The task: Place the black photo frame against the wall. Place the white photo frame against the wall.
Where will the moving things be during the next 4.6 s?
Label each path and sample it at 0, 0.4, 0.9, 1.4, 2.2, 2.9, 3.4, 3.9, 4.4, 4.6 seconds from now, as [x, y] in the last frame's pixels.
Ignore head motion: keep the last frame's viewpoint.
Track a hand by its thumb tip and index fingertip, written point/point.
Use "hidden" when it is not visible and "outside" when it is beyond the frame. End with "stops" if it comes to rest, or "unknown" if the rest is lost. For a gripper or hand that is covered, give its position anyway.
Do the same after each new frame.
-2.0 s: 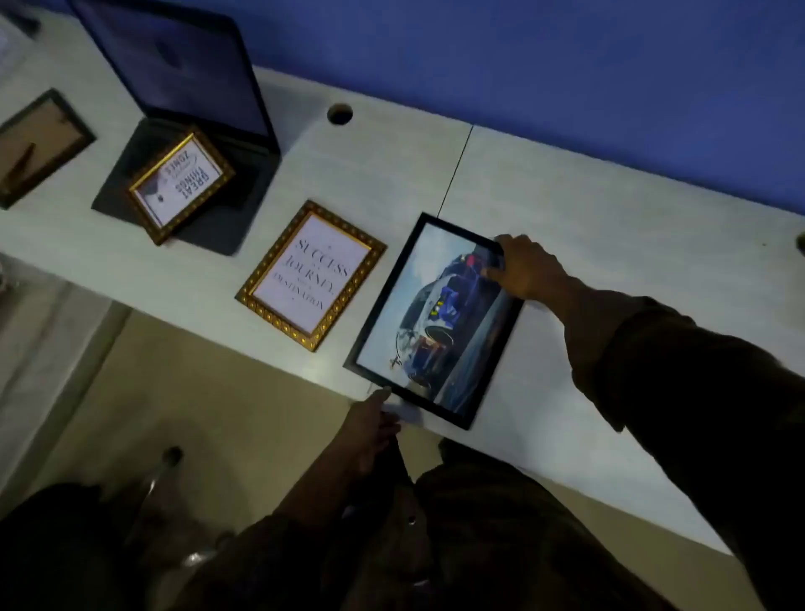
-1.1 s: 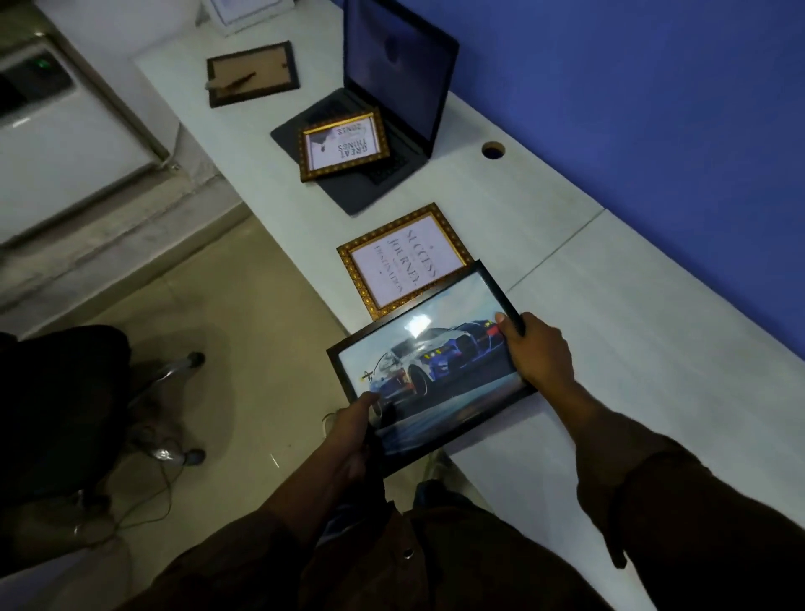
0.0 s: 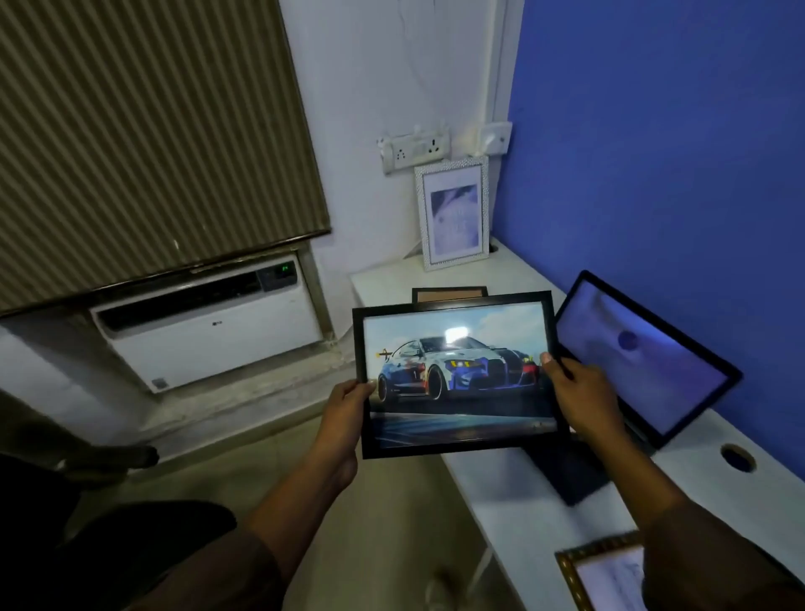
black frame with car photo: [458, 374] [458, 270] [485, 213] [527, 211] [558, 237] stops
left hand: [372, 386]/[376, 386] [397, 264]/[391, 270] [439, 202]/[432, 208] [492, 191]/[497, 199] [528, 216]/[524, 229] [537, 226]/[538, 228] [525, 226]/[517, 225] [477, 216]/[470, 222] [425, 210]/[418, 208] [426, 212]/[417, 211]
right hand: [546, 351]/[544, 375] [520, 258]/[530, 276] [532, 217]/[541, 228] [560, 222]/[578, 236] [588, 235]/[603, 252] [591, 244]/[606, 272] [599, 246]/[633, 257] [525, 226]/[548, 225] [476, 198]/[492, 204] [472, 190]/[487, 196]

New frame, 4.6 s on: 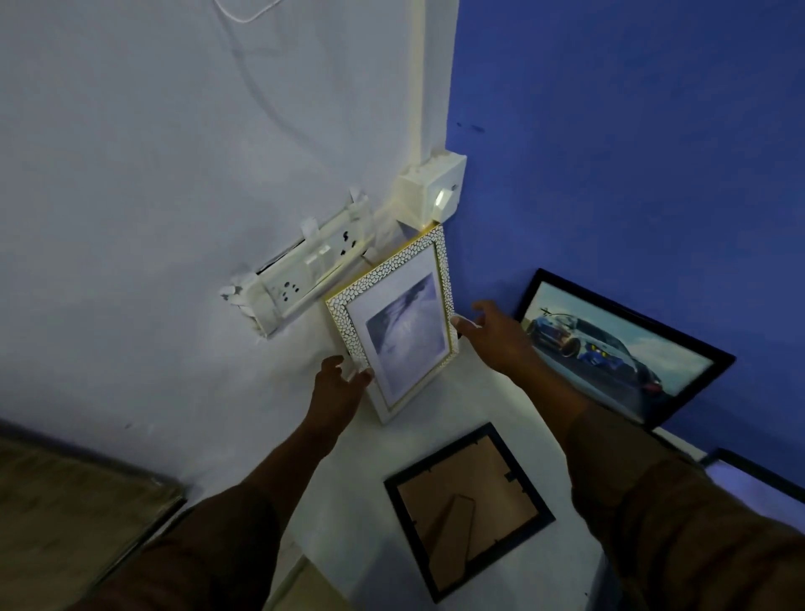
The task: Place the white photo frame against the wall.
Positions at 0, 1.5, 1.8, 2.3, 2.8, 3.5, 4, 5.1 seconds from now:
white patterned 'Small Steps' frame: [399, 322] [589, 498] [747, 571] outside outside outside outside outside
left hand: [372, 370]/[344, 357] [615, 479]/[607, 460] [788, 531]/outside outside/[736, 601] outside outside outside outside
right hand: [453, 317]/[471, 307] [655, 513]/[656, 475] outside outside unknown

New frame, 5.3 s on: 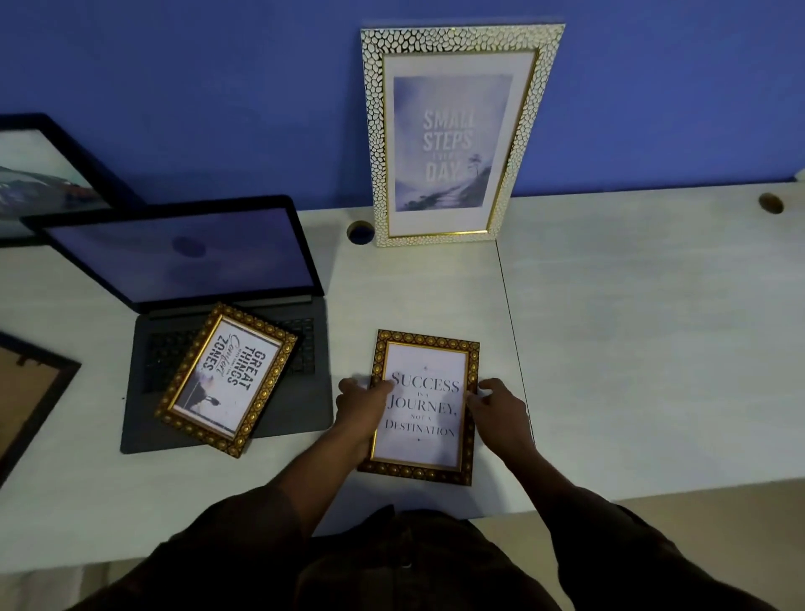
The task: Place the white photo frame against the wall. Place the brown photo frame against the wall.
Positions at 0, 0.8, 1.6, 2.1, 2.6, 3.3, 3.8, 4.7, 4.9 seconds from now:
brown-gold 'Success' frame: [423, 406] [379, 376] [10, 488] outside outside outside outside outside outside
dark 'Stay Focused' frame: [25, 397] [25, 397] [25, 397] [25, 397] [25, 397] [25, 397] [25, 397] [43, 410] [42, 412]
left hand: [392, 380]/[362, 383] [349, 371]/[345, 369] outside outside outside outside outside outside outside
right hand: [469, 392]/[476, 391] [428, 353]/[427, 376] outside outside outside outside outside outside/[23, 343] outside/[41, 346]

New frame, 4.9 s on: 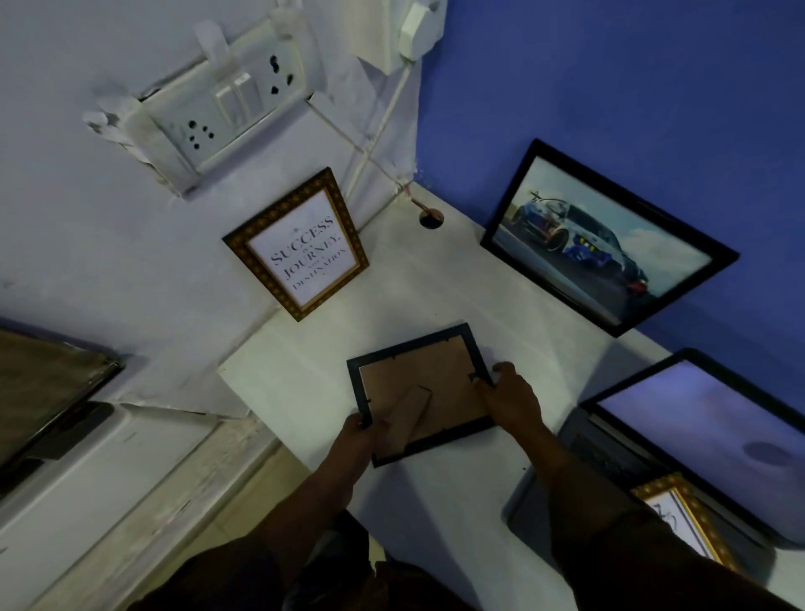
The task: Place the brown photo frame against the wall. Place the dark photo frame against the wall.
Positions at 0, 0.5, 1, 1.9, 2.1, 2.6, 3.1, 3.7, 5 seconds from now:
dark 'Stay Focused' frame: [421, 392] [406, 397] [389, 446] outside outside outside outside outside outside
left hand: [386, 421]/[383, 417] [417, 475]/[385, 415] [341, 472]/[347, 467] outside outside outside outside outside outside
right hand: [473, 379]/[492, 370] [444, 378]/[458, 411] [438, 390]/[418, 425] outside outside outside outside outside outside

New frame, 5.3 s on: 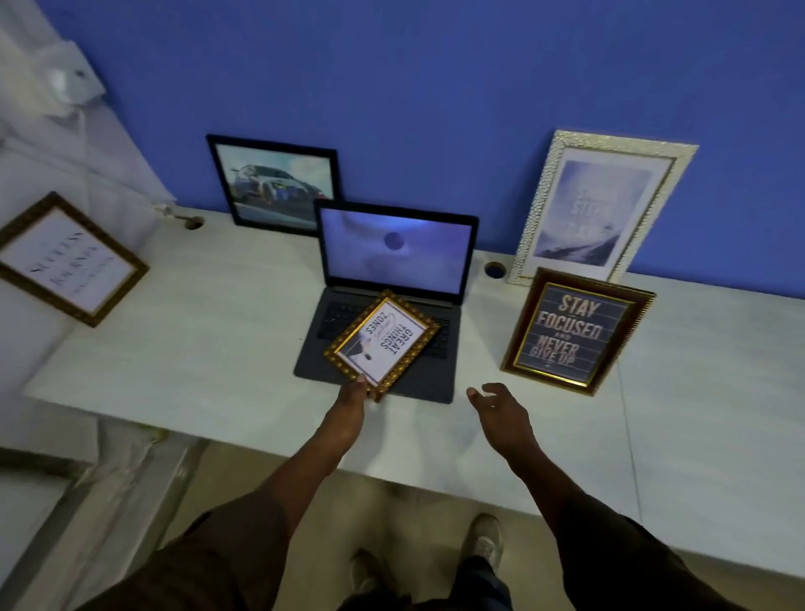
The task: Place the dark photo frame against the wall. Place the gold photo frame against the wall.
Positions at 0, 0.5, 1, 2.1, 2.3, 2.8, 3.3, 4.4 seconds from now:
gold 'Great Things' frame: [382, 344] [382, 344] [385, 353] [268, 315] [219, 310] [193, 329] [209, 301] [226, 286]
left hand: [362, 368]/[359, 372] [312, 355]/[309, 363] [371, 322]/[362, 336] [184, 292]/[197, 306] [120, 307]/[137, 318] [53, 301]/[135, 313] [96, 260]/[170, 277] [143, 255]/[178, 263]
right hand: [472, 387]/[482, 389] [414, 355]/[421, 360] [402, 342]/[407, 346] [276, 249]/[269, 251] [239, 242]/[229, 265] [190, 260]/[179, 281] [219, 224]/[210, 248] [236, 223]/[220, 236]

